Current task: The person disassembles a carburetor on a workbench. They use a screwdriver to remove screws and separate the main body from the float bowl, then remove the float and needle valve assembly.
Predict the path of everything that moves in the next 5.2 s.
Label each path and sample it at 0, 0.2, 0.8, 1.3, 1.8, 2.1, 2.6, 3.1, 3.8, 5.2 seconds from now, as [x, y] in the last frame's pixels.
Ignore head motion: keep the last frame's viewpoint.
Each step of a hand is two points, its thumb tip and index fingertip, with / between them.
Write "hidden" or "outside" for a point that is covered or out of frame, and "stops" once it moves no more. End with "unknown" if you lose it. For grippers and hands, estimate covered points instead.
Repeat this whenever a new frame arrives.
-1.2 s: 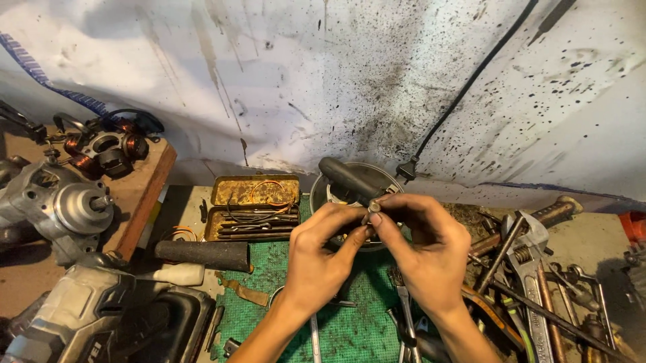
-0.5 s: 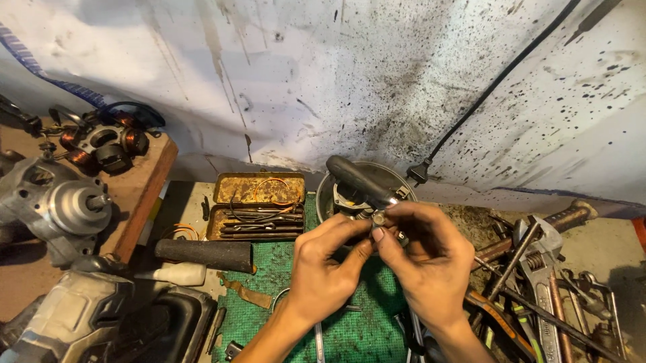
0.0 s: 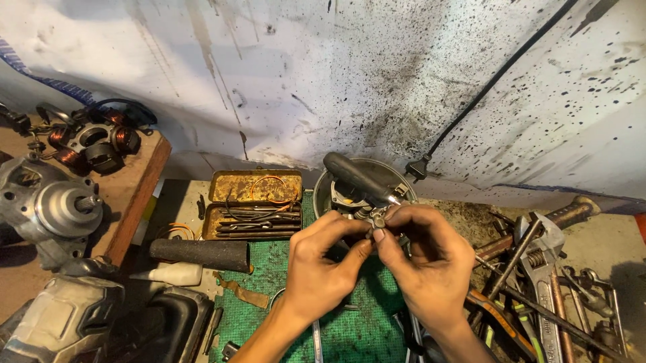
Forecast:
short silver metal rod: [378, 223] [378, 224] [377, 219] [372, 212] [373, 218] [404, 200] [402, 214] [389, 211] [392, 214] [382, 220]
left hand: [370, 242]/[367, 227] [372, 244]/[367, 232] [375, 245]/[370, 229] [360, 226]/[361, 214] [369, 231]/[365, 207] [355, 221]/[351, 205] [373, 236]/[367, 215] [362, 228]/[365, 218] [364, 226]/[368, 228] [368, 242]/[358, 228]
right hand: [381, 238]/[394, 216] [382, 237]/[394, 220] [382, 233]/[400, 208] [394, 217]/[395, 195] [386, 222]/[378, 210] [407, 207]/[399, 197] [408, 211]/[401, 205] [377, 227]/[371, 214] [378, 227]/[372, 220] [413, 207]/[402, 209]

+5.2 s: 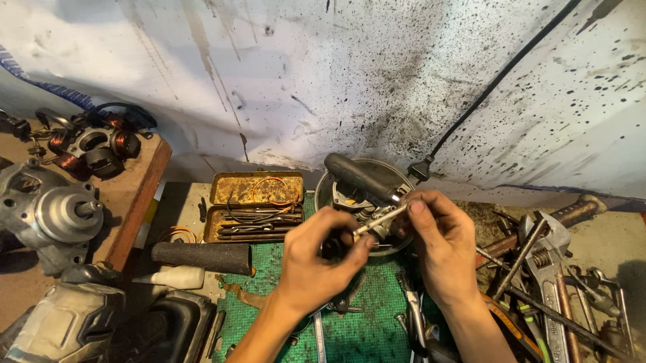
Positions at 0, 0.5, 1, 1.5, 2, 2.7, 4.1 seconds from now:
short silver metal rod: [383, 219] [372, 219] [373, 221] [362, 215] [360, 217] [385, 215] hidden
left hand: [368, 240]/[358, 227] [354, 223]/[350, 212] [353, 223]/[355, 212] [340, 217]/[342, 208] [346, 219]/[345, 208] [367, 232]/[366, 225] [156, 301]/[108, 258]
right hand: [413, 205]/[402, 207] [411, 211]/[397, 221] [412, 210]/[395, 233] [389, 232]/[396, 207] [393, 230]/[387, 228] [390, 229]/[393, 210] outside

